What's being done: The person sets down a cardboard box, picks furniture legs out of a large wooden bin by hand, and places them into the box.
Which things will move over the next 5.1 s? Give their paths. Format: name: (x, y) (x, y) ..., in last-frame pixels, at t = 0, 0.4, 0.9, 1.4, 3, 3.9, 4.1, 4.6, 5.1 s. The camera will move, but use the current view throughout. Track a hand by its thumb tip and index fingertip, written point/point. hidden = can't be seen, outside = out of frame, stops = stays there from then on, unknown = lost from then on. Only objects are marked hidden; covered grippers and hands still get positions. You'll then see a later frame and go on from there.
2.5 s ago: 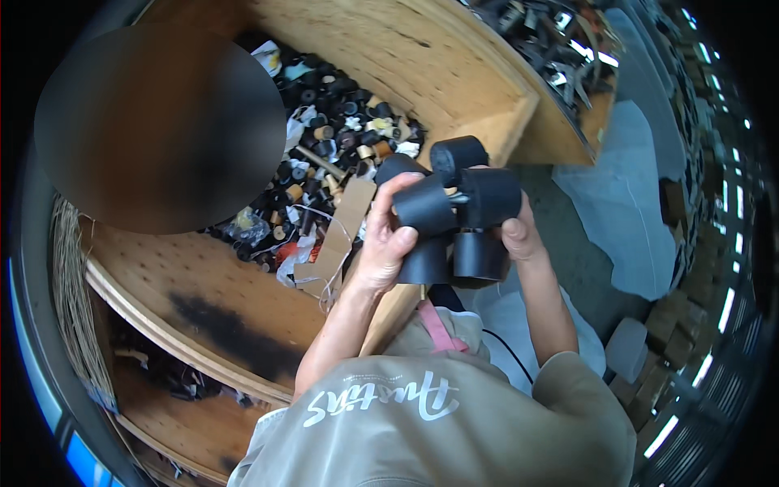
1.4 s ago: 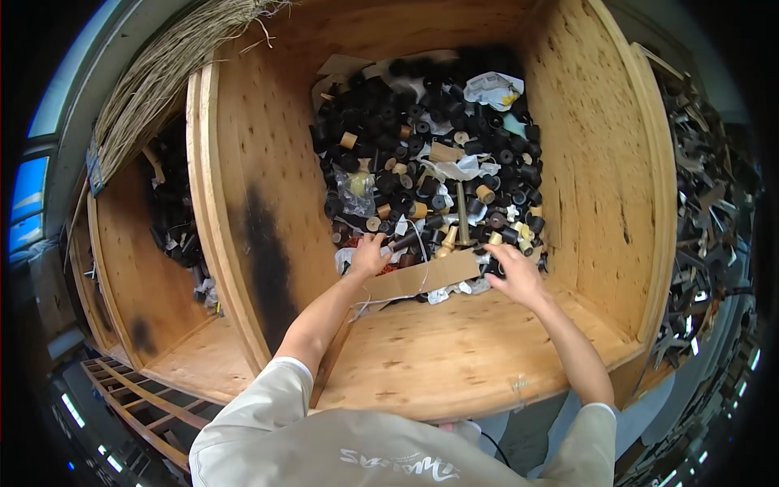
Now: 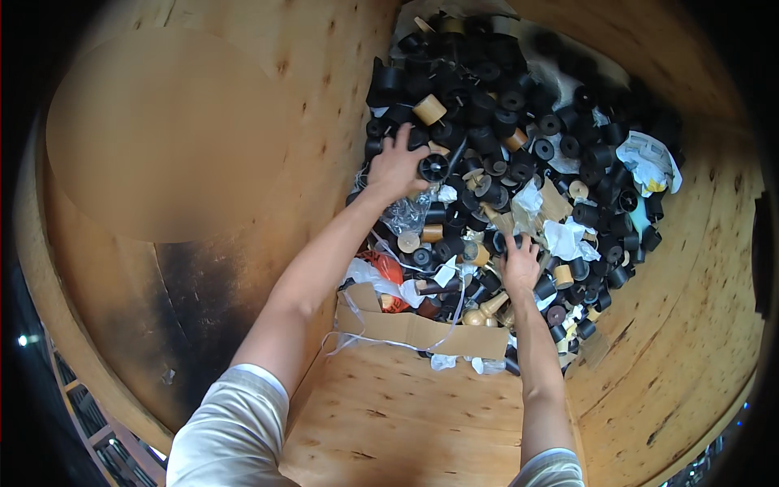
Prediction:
bunch of black furniture legs: (426, 163) (417, 159) (408, 133) (402, 142) (454, 332) (450, 480) hidden hidden hidden
bunch of black furniture legs: (511, 243) (491, 289) (548, 263) (496, 120) (524, 344) (449, 471) (446, 456) (453, 454) (459, 447)
left hand: (425, 188)/(428, 154) (431, 183)/(433, 171) (418, 156)/(410, 119) (429, 143)/(409, 124) (467, 352)/(480, 298) (477, 483)/(476, 460) (475, 473)/(473, 458) outside outside
right hand: (504, 265)/(508, 237) (487, 309)/(481, 283) (547, 256)/(559, 239) (482, 115)/(503, 109) (484, 378)/(541, 325) (448, 479)/(455, 473) (442, 456)/(455, 455) (448, 458)/(458, 454) (456, 451)/(459, 445)

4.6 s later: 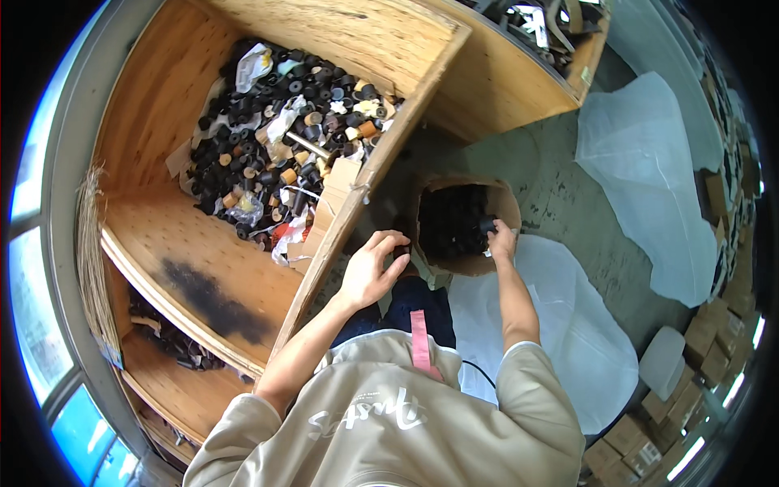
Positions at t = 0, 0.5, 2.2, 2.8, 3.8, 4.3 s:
bunch of black furniture legs: hidden hidden hidden (300, 195) (286, 197) (261, 226)
bunch of black furniture legs: hidden hidden (265, 188) (267, 163) (325, 179) (291, 160)
left hand: (405, 258)/(404, 243) (366, 287)/(365, 270) (294, 190)/(284, 200) (304, 191)/(299, 199) (290, 201)/(282, 194) (267, 225)/(255, 227)
right hand: (491, 233)/(490, 220) (494, 224)/(489, 218) (273, 186)/(258, 175) (272, 168)/(262, 157) (331, 178)/(323, 177) (289, 170)/(289, 158)

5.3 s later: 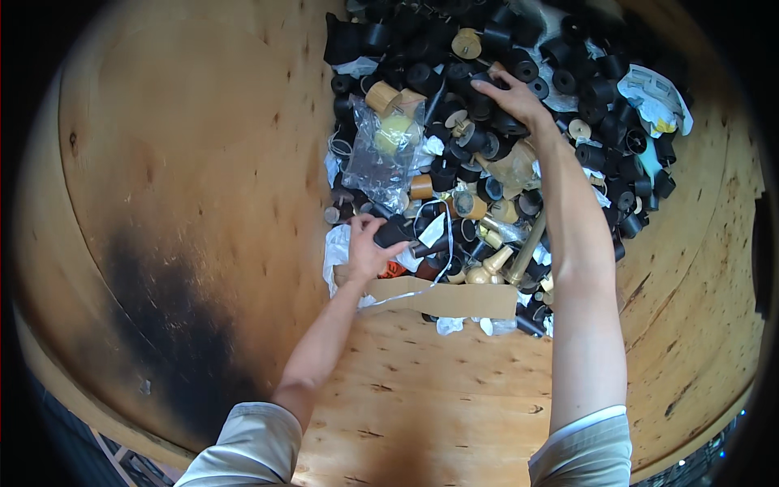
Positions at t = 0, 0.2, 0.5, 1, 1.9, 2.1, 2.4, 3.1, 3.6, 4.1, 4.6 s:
bunch of black furniture legs: (389, 233) (411, 204) (432, 98) (448, 96) (409, 269) outside outside hidden hidden hidden hidden
bunch of black furniture legs: (493, 97) (484, 112) (476, 108) (480, 120) (548, 373) outside outside hidden hidden hidden hidden
left hand: (403, 248)/(384, 225) (424, 220)/(403, 189) (435, 116)/(433, 80) (453, 117)/(444, 84) (349, 306)/(404, 233) outside outside outside (418, 346)/(420, 321) (388, 94)/(374, 54) (407, 34)/(387, 3)
right hand: (476, 87)/(493, 76) (469, 111)/(485, 83) (468, 126)/(473, 81) (478, 141)/(479, 96) (566, 402)/(591, 312) outside/(587, 480) outside (444, 481)/(450, 473) (566, 486)/(591, 477) (545, 184)/(564, 140) (499, 76)/(517, 55)

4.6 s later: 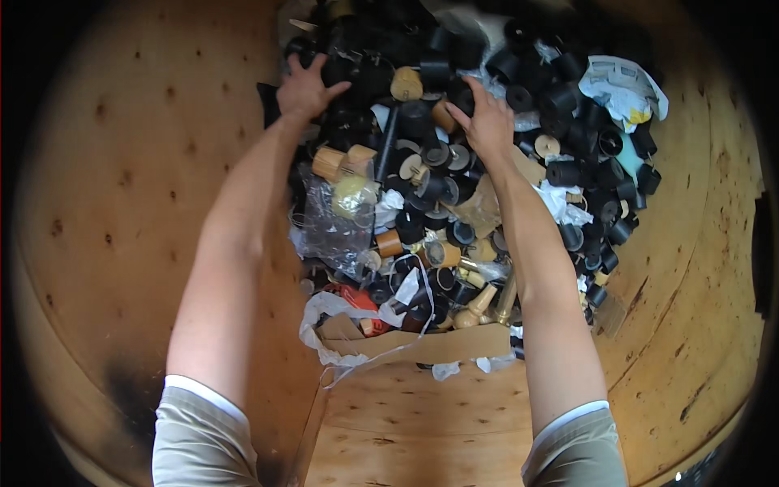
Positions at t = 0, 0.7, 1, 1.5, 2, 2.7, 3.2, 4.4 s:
bunch of black furniture legs: (304, 58) (312, 48) (501, 71) (498, 85) (523, 127) hidden outside hidden
bunch of black furniture legs: (461, 97) (599, 133) (550, 80) (539, 87) (574, 154) hidden outside hidden
left hand: (347, 84)/(322, 54) (349, 53)/(335, 46) (523, 60)/(497, 60) (515, 52)/(490, 52) (536, 129)/(518, 112) unknown
right hand: (450, 109)/(466, 79) (610, 133)/(601, 123) (554, 76)/(560, 74) (553, 80)/(539, 77) (577, 159)/(572, 134) unknown

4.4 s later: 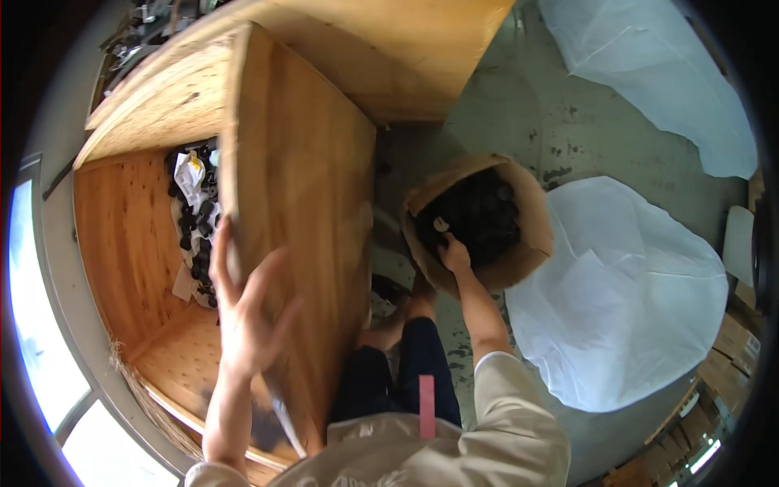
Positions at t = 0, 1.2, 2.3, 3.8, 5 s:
bunch of black furniture legs: hidden hidden (257, 166) (239, 195) (256, 195)
bunch of black furniture legs: hidden hidden (264, 151) (256, 160) (330, 162)
left hand: (290, 299)/(278, 255) (286, 346)/(273, 337) (262, 177)/(252, 166) (249, 194)/(242, 187) (249, 187)/(258, 186)
right hand: (440, 246)/(447, 233) (197, 296)/(169, 258) (273, 146)/(262, 155) (257, 171)/(252, 158) (315, 150)/(327, 155)

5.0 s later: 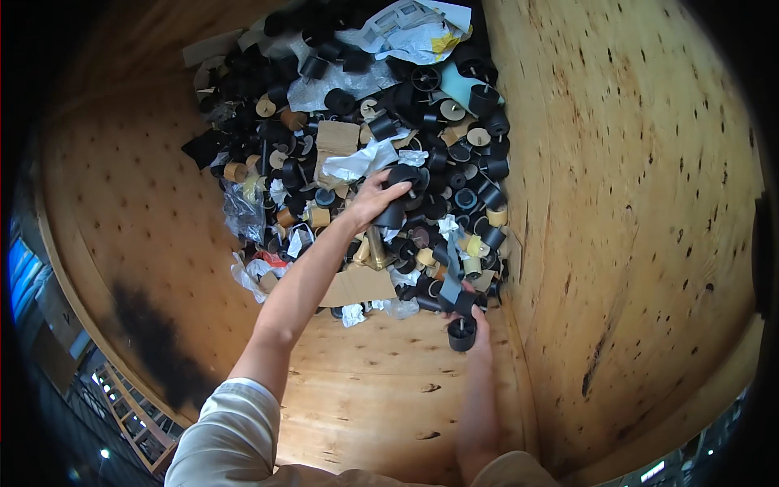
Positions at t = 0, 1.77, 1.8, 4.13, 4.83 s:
bunch of black furniture legs: (400, 192) outside outside hidden hidden
bunch of black furniture legs: (461, 319) outside outside hidden hidden
bunch of black furniture legs: hidden hidden hidden (480, 231) (487, 195)
left hand: (412, 185)/(412, 179) outside outside (446, 259)/(452, 240) (389, 122)/(382, 112)
right hand: (475, 305)/(466, 282) outside outside (471, 233)/(494, 209) (480, 208)/(488, 183)

